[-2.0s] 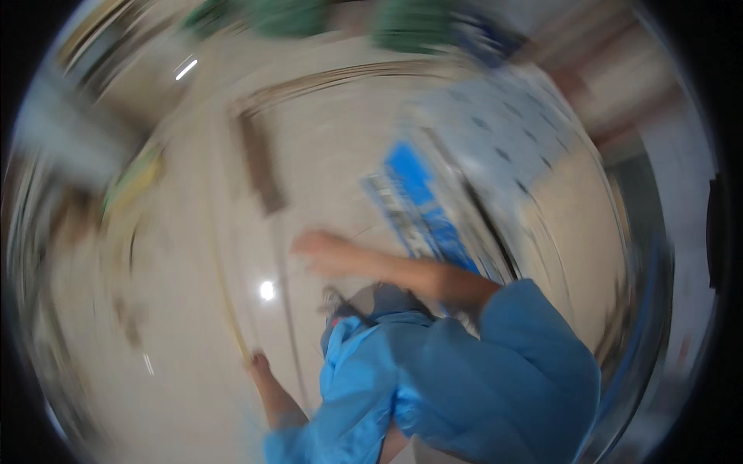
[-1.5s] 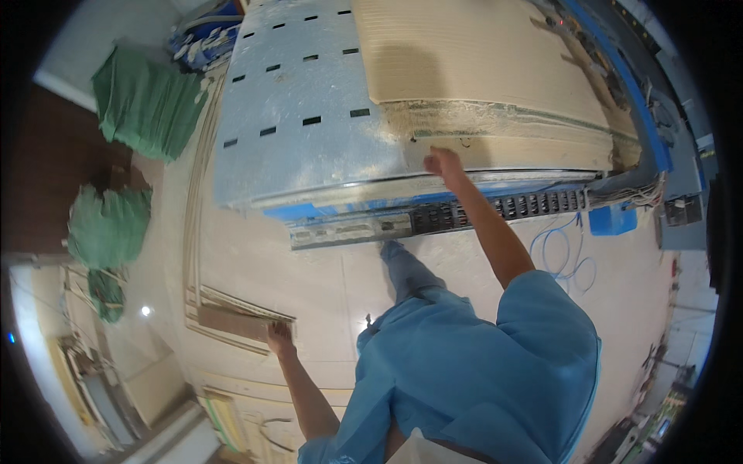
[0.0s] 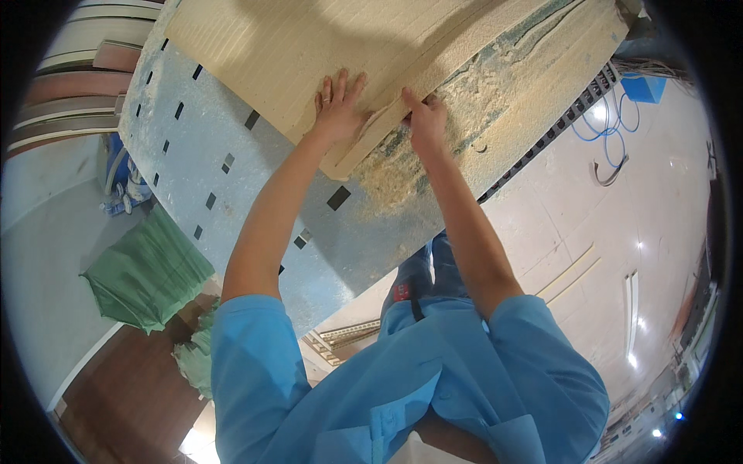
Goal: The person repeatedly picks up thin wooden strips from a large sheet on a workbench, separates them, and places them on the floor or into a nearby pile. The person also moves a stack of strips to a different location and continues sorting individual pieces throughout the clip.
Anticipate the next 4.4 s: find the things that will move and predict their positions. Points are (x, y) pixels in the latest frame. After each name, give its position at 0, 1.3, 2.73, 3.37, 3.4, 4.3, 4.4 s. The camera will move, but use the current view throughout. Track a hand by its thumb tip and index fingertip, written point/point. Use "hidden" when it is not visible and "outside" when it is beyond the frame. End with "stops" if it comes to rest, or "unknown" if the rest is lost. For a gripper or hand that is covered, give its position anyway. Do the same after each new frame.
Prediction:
long thin wooden strip: (447, 64) (401, 270) (498, 399) (482, 413) (480, 414) (454, 376) (454, 376)
left hand: (374, 114)/(362, 77) (323, 366)/(298, 364) (533, 386)/(529, 389) (501, 435)/(504, 435) (502, 436)/(506, 436) (486, 357)/(482, 363) (472, 340)/(462, 346)
right hand: (406, 90)/(408, 90) (478, 157)/(471, 144) (476, 419)/(466, 414) (469, 419)/(460, 420) (460, 420)/(451, 420) (455, 329)/(443, 323) (463, 296)/(457, 286)

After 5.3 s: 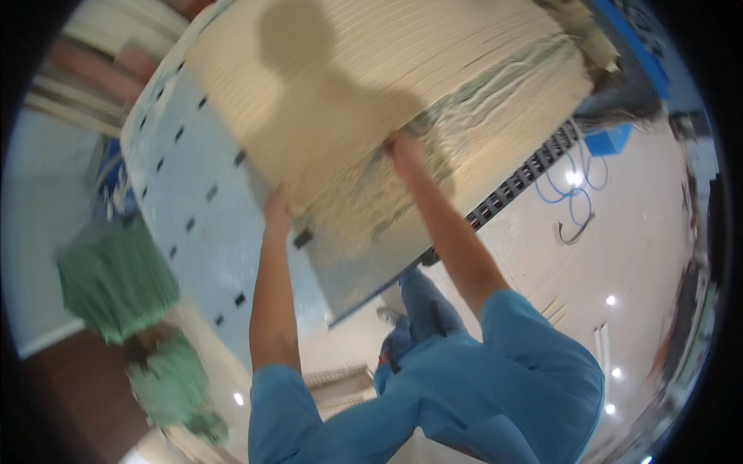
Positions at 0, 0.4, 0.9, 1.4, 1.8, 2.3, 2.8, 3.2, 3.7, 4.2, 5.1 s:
thin wooden strip with hooked end: (401, 128) (396, 119) (396, 136) (396, 119) (342, 117) (387, 190) (394, 156) stops
thin wooden strip: hidden hidden hidden hidden hidden hidden (417, 110) (411, 95) (401, 93) (399, 145) (416, 149)
left hand: (284, 189)/(287, 193) (263, 179)/(269, 180) (294, 207)/(293, 208) (360, 181)/(343, 151) (316, 158)/(298, 152) (300, 279)/(284, 280) (340, 210)/(318, 189) (371, 148)/(353, 134) (354, 141)/(343, 133) (345, 201)/(327, 185) (350, 144)/(337, 132)
right hand: (390, 135)/(386, 136) (377, 127)/(371, 132) (383, 131)/(382, 133) (383, 118)/(384, 121) (346, 109)/(337, 117) (379, 183)/(402, 208) (409, 95)/(413, 102) (409, 78)/(412, 79) (396, 62)/(401, 63) (400, 133)/(397, 139) (397, 74)/(398, 78)

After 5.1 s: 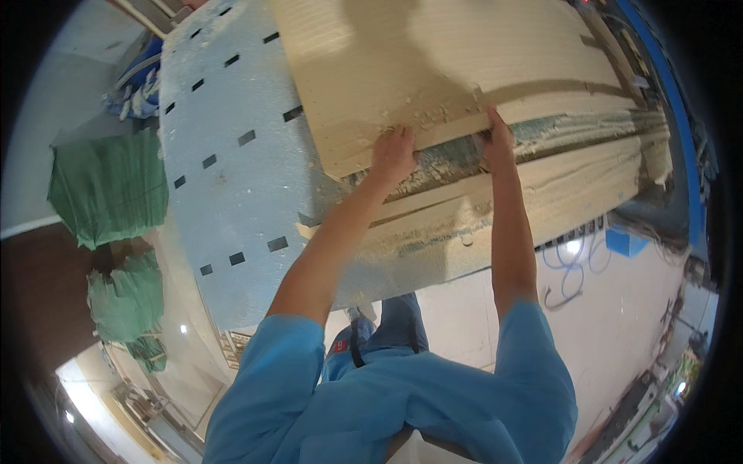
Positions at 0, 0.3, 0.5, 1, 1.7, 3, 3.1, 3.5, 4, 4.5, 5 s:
thin wooden strip: (476, 123) (497, 98) (492, 93) (476, 178) (464, 182) (464, 182) (464, 182) (464, 182) (464, 182) (464, 182) hidden
thin wooden strip: hidden hidden hidden (478, 117) (477, 110) (460, 172) (460, 172) (460, 172) (460, 172) (460, 172) hidden
thin wooden strip: hidden hidden hidden hidden hidden (468, 105) (468, 105) (476, 102) (473, 86) (480, 87) (452, 174)
left hand: (415, 152)/(407, 134) (424, 132)/(412, 120) (395, 122)/(389, 101) (368, 233)/(358, 209) (402, 146)/(396, 120) (354, 206)/(344, 181) (365, 190)/(355, 166) (389, 140)/(382, 115) (405, 122)/(393, 103) (372, 114)/(365, 100) (334, 241)/(326, 220)
right hand: (489, 106)/(487, 109) (530, 74)/(524, 79) (536, 72)/(521, 76) (453, 174)/(450, 187) (485, 91)/(484, 98) (464, 108)/(462, 107) (472, 98)/(470, 100) (481, 96)/(477, 98) (485, 71)/(485, 87) (523, 65)/(514, 81) (440, 179)/(438, 189)

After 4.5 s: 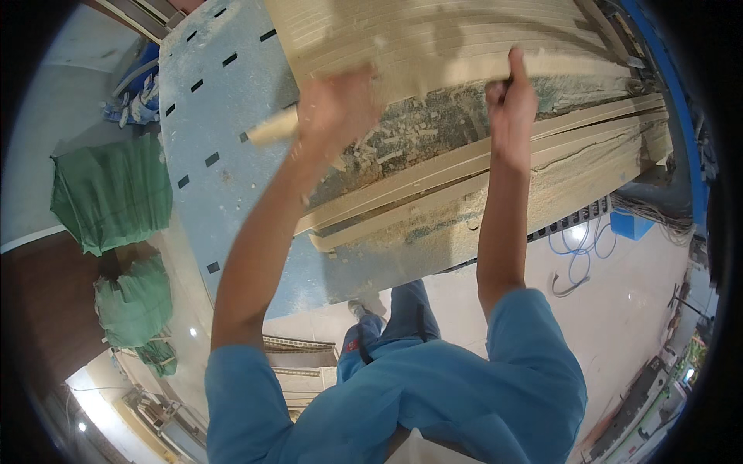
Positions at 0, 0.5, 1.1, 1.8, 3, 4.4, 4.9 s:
thin wooden strip: (476, 70) (454, 158) (458, 158) (458, 158) (458, 158) hidden hidden
thin wooden strip: hidden (463, 78) (463, 78) (435, 84) (471, 61) (432, 138) hidden
bundle of long wooden strips: hidden hidden hidden hidden hidden (443, 166) (477, 163)
left hand: (372, 101)/(364, 88) (340, 230)/(331, 210) (416, 114)/(406, 96) (400, 101)/(387, 89) (407, 97)/(392, 86) (346, 207)/(329, 176) (344, 234)/(344, 215)
right hand: (516, 47)/(509, 63) (443, 163)/(441, 175) (480, 68)/(474, 67) (483, 73)/(475, 78) (505, 41)/(500, 47) (396, 207)/(388, 215) (379, 224)/(365, 220)

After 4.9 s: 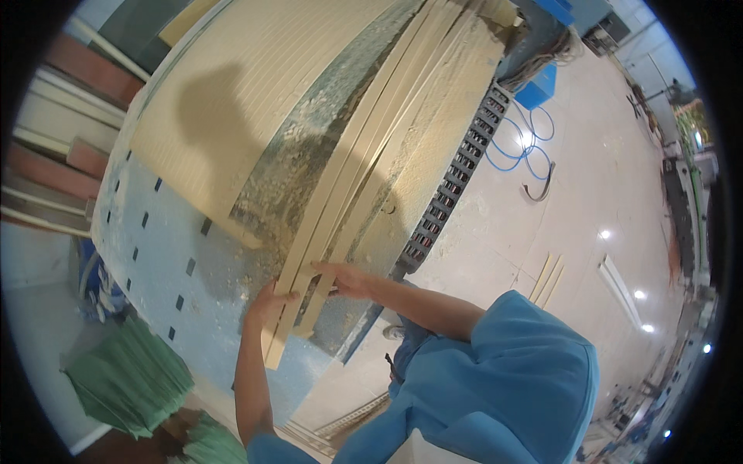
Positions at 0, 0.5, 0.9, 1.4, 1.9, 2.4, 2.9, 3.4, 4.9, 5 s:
bundle of long wooden strips: (354, 162) (359, 200) (350, 293) (329, 361) (323, 332) (279, 405) outside outside outside outside
left hand: (298, 291)/(292, 278) (298, 328)/(303, 314) (297, 394)/(303, 387) outside/(282, 457) (271, 443)/(251, 428) (263, 450)/(255, 433) outside outside outside outside
right hand: (315, 266)/(308, 270) (325, 294)/(313, 292) (324, 369)/(311, 361) (373, 353)/(328, 356) (354, 316)/(307, 311) (289, 404)/(262, 390) outside/(306, 460) (267, 436)/(269, 418) outside outside

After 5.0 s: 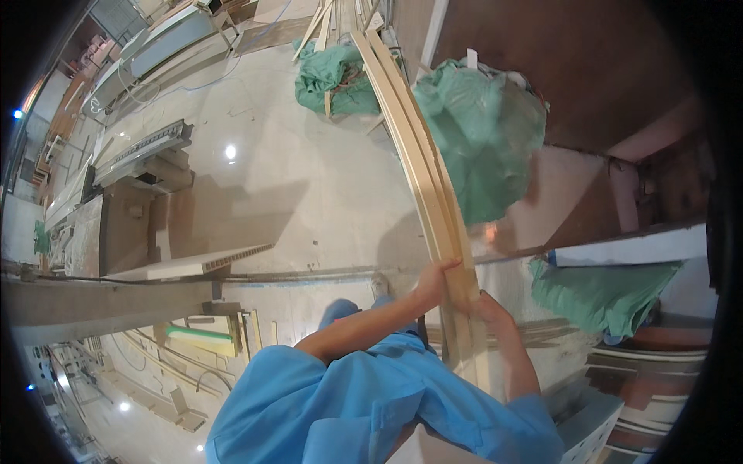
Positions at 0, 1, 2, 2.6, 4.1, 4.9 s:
bundle of long wooden strips: (450, 249) (334, 62) (378, 29) (328, 0) outside outside
left hand: (459, 262)/(464, 262) (327, 67)/(334, 67) (360, 23)/(367, 25) (325, 0)/outside outside outside
right hand: (459, 306)/(456, 300) (327, 90)/(333, 90) (363, 48)/(374, 53) (316, 9)/(326, 10) outside outside

